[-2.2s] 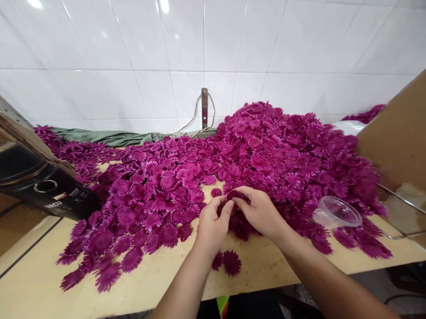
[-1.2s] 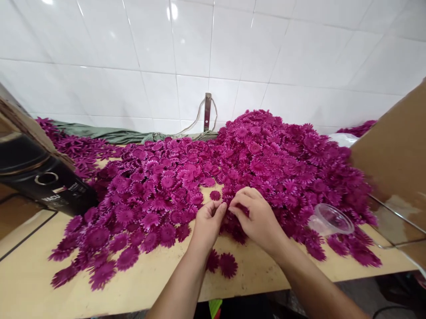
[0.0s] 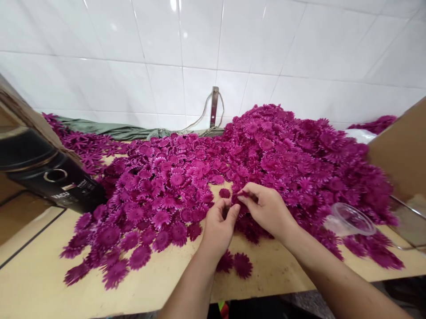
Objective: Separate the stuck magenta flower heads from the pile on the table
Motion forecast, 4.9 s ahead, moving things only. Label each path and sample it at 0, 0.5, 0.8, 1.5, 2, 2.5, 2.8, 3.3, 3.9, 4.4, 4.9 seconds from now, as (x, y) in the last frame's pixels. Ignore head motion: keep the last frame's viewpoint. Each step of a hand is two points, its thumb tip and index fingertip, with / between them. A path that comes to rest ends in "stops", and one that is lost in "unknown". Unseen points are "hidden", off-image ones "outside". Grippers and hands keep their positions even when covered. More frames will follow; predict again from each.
magenta flower head: (236, 202) (232, 207) (235, 205) (241, 206) (240, 205) (242, 198) (250, 198) (240, 207) (275, 223) (269, 221) (274, 226)
left hand: (241, 203)/(238, 208) (241, 204)/(235, 213) (238, 203)/(237, 213) (243, 205)/(241, 208) (242, 208)/(237, 210) (236, 206)/(234, 201) (233, 208)/(232, 201) (236, 207)/(242, 203) (232, 177)/(231, 170) (278, 223)/(284, 218) (254, 185)/(258, 188)
right hand: (239, 198)/(237, 203) (274, 177)/(274, 162) (235, 207)/(235, 208) (243, 203)/(238, 205) (283, 168)/(279, 159) (241, 199)/(233, 197) (247, 197)/(247, 204) (242, 206)/(242, 217) (268, 226)/(272, 238) (280, 213)/(263, 218) (274, 224)/(270, 227)

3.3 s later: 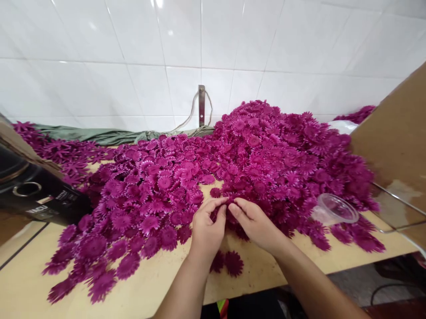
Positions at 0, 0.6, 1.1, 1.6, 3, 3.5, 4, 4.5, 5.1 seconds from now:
magenta flower head: (228, 206) (262, 220) (257, 218) (261, 223) (279, 217) (260, 215) (262, 222) (270, 221) (264, 218)
left hand: (224, 206)/(230, 201) (219, 176)/(218, 170) (266, 219)/(271, 214) (241, 183)/(246, 186) (231, 190)/(227, 177) (268, 215)/(268, 205) (259, 209)/(259, 212) (223, 174)/(223, 181) (275, 222)/(272, 213)
right hand: (229, 205)/(231, 216) (256, 223)/(260, 234) (266, 209)/(251, 215) (261, 221)/(257, 224) (275, 219)/(268, 211) (269, 209)/(273, 225) (266, 216)/(274, 231) (277, 221)/(274, 233) (264, 219)/(261, 224)

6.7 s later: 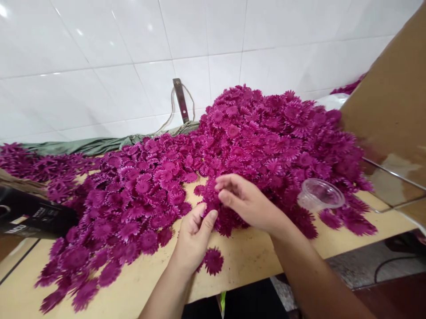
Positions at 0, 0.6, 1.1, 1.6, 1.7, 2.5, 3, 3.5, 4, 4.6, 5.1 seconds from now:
magenta flower head: (212, 206) (208, 209) (214, 208) (214, 209) (214, 208) (199, 217) (201, 207) (206, 206) (214, 215) (215, 206) hidden
left hand: (221, 210)/(216, 222) (216, 209)/(216, 211) (216, 209)/(220, 213) (213, 213)/(213, 227) (213, 212)/(212, 226) (199, 213)/(205, 216) (204, 206)/(204, 197) (218, 202)/(219, 195) (186, 186)/(187, 189) (199, 194)/(201, 200) (196, 190)/(199, 187)
right hand: (218, 190)/(216, 185) (223, 181)/(220, 170) (218, 211)/(206, 202) (215, 191)/(214, 197) (214, 188)/(214, 194) (219, 184)/(226, 189) (213, 195)/(217, 195) (212, 189)/(225, 206) (206, 216)/(217, 225) (212, 219)/(229, 230) (237, 184)/(230, 167)

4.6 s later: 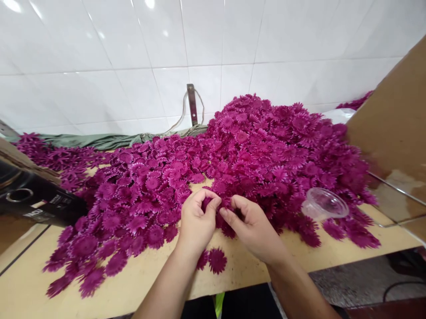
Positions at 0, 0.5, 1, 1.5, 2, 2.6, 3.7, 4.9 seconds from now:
magenta flower head: hidden (201, 192) (212, 210) (209, 211) (214, 206) (210, 212) (214, 210) (209, 208)
left hand: (208, 193)/(210, 199) (204, 190)/(207, 187) (216, 198)/(210, 216) (211, 208)/(211, 211) (218, 207)/(213, 220) (214, 214)/(214, 219) (214, 210)/(215, 218) (213, 207)/(213, 208)
right hand: (220, 217)/(236, 228) (244, 187)/(238, 171) (213, 207)/(210, 208) (236, 178)/(232, 169) (220, 198)/(222, 203) (240, 168)/(241, 164) (224, 191)/(219, 186) (212, 204)/(209, 201)

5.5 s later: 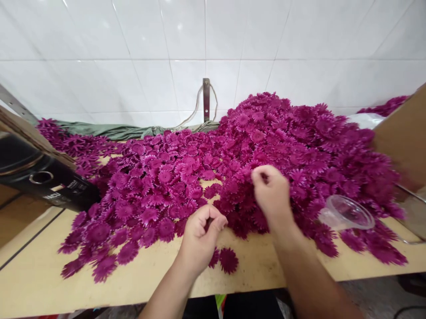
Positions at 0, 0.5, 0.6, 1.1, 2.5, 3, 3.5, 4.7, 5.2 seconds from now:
magenta flower head: (258, 177) (225, 197) (224, 198) (222, 183) hidden hidden hidden hidden hidden
left hand: (226, 213)/(220, 225) (234, 204)/(227, 197) (233, 201)/(227, 196) (229, 182)/(221, 193) (219, 183)/(221, 194) (227, 188)/(224, 195) (221, 185)/(214, 199) (224, 187)/(215, 200) (230, 191)/(223, 198)
right hand: (252, 178)/(248, 182) (225, 199)/(226, 195) (225, 202)/(225, 191) (224, 185)/(226, 176) (220, 192)/(223, 197) (275, 143)/(275, 139) (221, 193)/(222, 197) (226, 191)/(227, 198) (280, 150)/(276, 148)

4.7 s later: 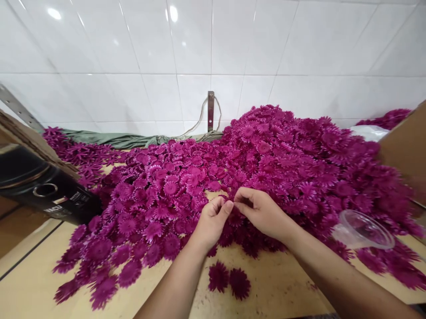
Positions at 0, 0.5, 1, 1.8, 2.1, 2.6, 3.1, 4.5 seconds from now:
magenta flower head: hidden (296, 160) (240, 207) (249, 198) (239, 207) hidden hidden hidden
left hand: (235, 201)/(224, 214) (242, 206)/(234, 213) (239, 204)/(228, 216) (238, 207)/(238, 200) (238, 206)/(234, 205) (231, 203)/(229, 213) (246, 208)/(239, 212) (255, 216)/(240, 228)
right hand: (236, 205)/(237, 212) (288, 162)/(285, 160) (233, 213)/(233, 213) (246, 197)/(249, 202) (241, 201)/(238, 206) (262, 184)/(260, 192) (243, 203)/(238, 207) (278, 178)/(280, 184)

